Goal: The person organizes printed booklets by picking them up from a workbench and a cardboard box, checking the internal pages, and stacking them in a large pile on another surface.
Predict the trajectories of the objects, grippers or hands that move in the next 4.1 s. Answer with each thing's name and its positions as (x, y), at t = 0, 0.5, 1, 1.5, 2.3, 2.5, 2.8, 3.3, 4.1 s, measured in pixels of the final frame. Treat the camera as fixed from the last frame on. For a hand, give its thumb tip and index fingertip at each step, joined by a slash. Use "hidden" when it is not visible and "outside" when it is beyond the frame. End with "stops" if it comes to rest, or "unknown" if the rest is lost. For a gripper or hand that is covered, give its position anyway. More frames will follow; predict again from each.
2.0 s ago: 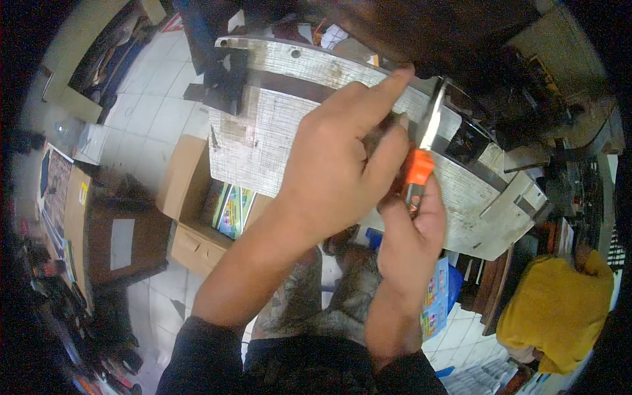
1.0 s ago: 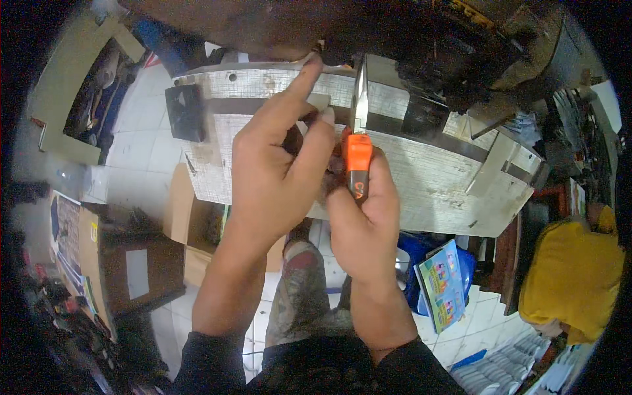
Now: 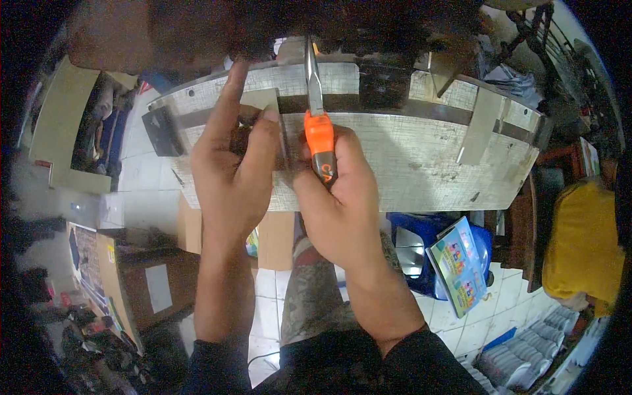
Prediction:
orange-handled pliers: (318, 126) (311, 127) (307, 128) (293, 127) (286, 298) (281, 318) (279, 316) (269, 308) (338, 183)
blue illustrated booklet: (456, 269) (456, 269) (456, 269) (456, 269) (456, 269) (456, 272) (446, 275) (440, 273) (502, 127)
left hand: (268, 118)/(244, 69) (259, 122)/(229, 75) (257, 125)/(225, 77) (254, 123)/(221, 74) (282, 287)/(285, 292) (286, 298)/(281, 305) (288, 294)/(281, 292) (276, 282)/(271, 274) (354, 132)/(354, 140)
right hand: (300, 174)/(309, 144) (297, 167)/(312, 133) (291, 169)/(306, 131) (285, 171)/(297, 131) (387, 303)/(395, 289) (439, 283)/(457, 274) (423, 285)/(444, 273) (421, 284)/(437, 268) (500, 172)/(494, 147)

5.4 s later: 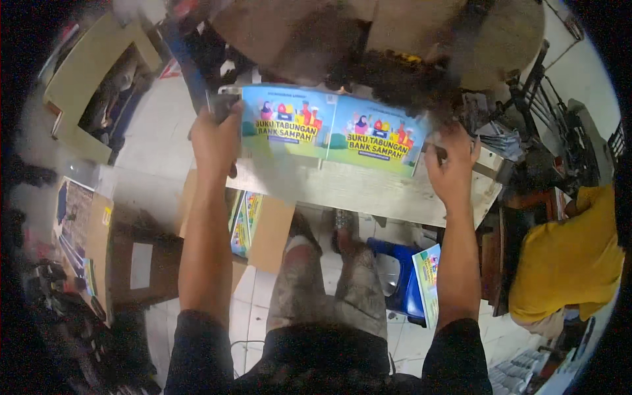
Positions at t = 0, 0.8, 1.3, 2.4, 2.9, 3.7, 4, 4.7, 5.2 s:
orange-handled pliers: hidden (221, 133) (221, 139) (230, 211) hidden hidden hidden hidden hidden
blue illustrated booklet: (331, 126) (327, 132) (326, 130) (339, 173) (308, 316) (320, 321) stops
left hand: (240, 107)/(233, 107) (234, 119)/(234, 95) (234, 111)/(230, 95) (238, 183)/(233, 173) (194, 264)/(199, 242) (257, 320)/(257, 326) stops
right hand: (427, 146)/(442, 123) (414, 139)/(431, 121) (414, 137)/(430, 121) (407, 202)/(408, 190) (403, 322)/(414, 332) (374, 320)/(362, 314) (352, 320)/(359, 308) (352, 319)/(358, 306) (355, 316)/(359, 305)

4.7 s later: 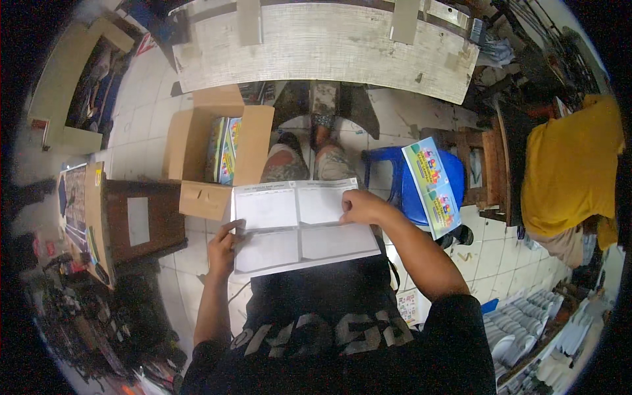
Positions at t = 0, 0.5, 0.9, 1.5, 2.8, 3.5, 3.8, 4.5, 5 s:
orange-handled pliers: hidden hidden hidden hidden hidden hidden hidden (226, 234) (220, 217)
blue illustrated booklet: (298, 226) (298, 226) (298, 226) (297, 226) (287, 217) (292, 217) (297, 219) (280, 185) (243, 188)
left hand: (240, 239)/(240, 237) (237, 238)/(238, 239) (242, 242)/(239, 239) (240, 241)/(240, 240) (227, 223)/(230, 216) (228, 223)/(233, 216) (238, 229)/(239, 224) (224, 219)/(222, 212) (230, 202)/(224, 191)
right hand: (341, 223)/(346, 210) (343, 219)/(348, 208) (345, 221)/(346, 210) (348, 224)/(349, 218) (351, 222)/(345, 220) (349, 227)/(344, 223) (351, 225)/(346, 221) (333, 194)/(330, 161) (288, 180)/(286, 169)

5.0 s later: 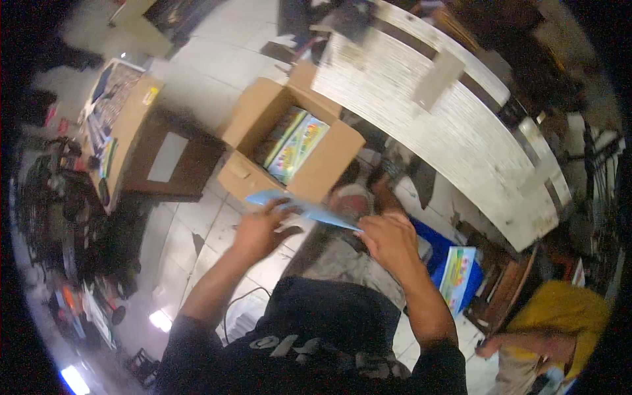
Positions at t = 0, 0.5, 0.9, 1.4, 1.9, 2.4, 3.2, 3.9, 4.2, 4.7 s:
orange-handled pliers: (263, 218) (260, 196) (259, 182) (315, 227) (320, 277) (329, 282) (124, 124) (121, 129) stops
blue illustrated booklet: (306, 211) (281, 149) (293, 139) stops
blue illustrated booklet: (457, 278) (457, 278) (457, 278) (457, 278) (433, 283) (430, 290) (431, 286) (431, 285) (424, 281) (423, 279)
left hand: (290, 222)/(289, 206) (262, 148)/(257, 150) (276, 165)/(271, 170) (321, 206)/(324, 212) (320, 259)/(321, 251) (338, 263)/(336, 266) (138, 130)/(123, 130) (127, 137)/(109, 137) (249, 215)/(247, 198) (296, 271)/(290, 260)
right hand: (361, 239)/(363, 227) (393, 219)/(399, 201) (411, 260)/(414, 261) (323, 256)/(349, 215) (411, 281)/(434, 279) (400, 278)/(421, 266) (439, 257)/(442, 248) (440, 294)/(446, 287) (426, 288)/(445, 285) (411, 289)/(430, 281)

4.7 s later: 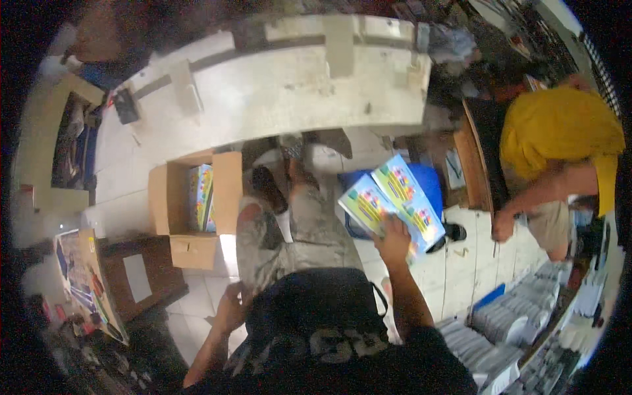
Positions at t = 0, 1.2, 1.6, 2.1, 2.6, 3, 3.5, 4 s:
blue illustrated booklet: (380, 217) (318, 39) (317, 35) (325, 43) (223, 53) (221, 55) (213, 52) (272, 42)
left hand: (251, 291)/(245, 285) (238, 51)/(230, 43) (220, 52)/(206, 46) (230, 51)/(220, 35) (148, 82)/(145, 66) (146, 87)/(145, 71) (140, 86)/(139, 75) (193, 73)/(182, 55)
right hand: (375, 234)/(388, 215) (365, 106)/(347, 78) (399, 114)/(394, 90) (421, 41)/(432, 20) (336, 47)/(347, 13) (334, 41)/(343, 9) (327, 35)/(335, 10) (382, 34)/(400, 18)

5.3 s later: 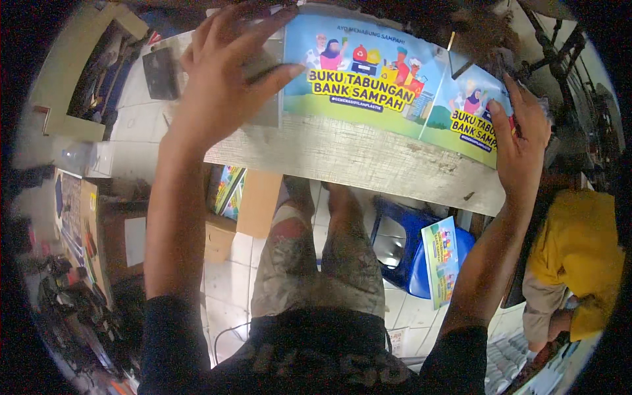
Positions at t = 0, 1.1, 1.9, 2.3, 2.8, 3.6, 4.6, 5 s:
blue illustrated booklet: (432, 97) (316, 69) (345, 68) (349, 69) (327, 67) (285, 65) (322, 346) (306, 390)
left hand: (286, 70)/(285, 14) (189, 69)/(180, 31) (210, 65)/(196, 27) (221, 67)/(210, 21) (205, 67)/(189, 24) (181, 79)/(163, 35) (233, 347)/(239, 352) (219, 376)/(220, 382)
right hand: (490, 107)/(503, 79) (448, 97)/(477, 63) (466, 106)/(488, 70) (467, 102)/(487, 71) (447, 93)/(480, 63) (414, 88)/(452, 56) (414, 340)/(414, 342) (409, 382)/(411, 391)

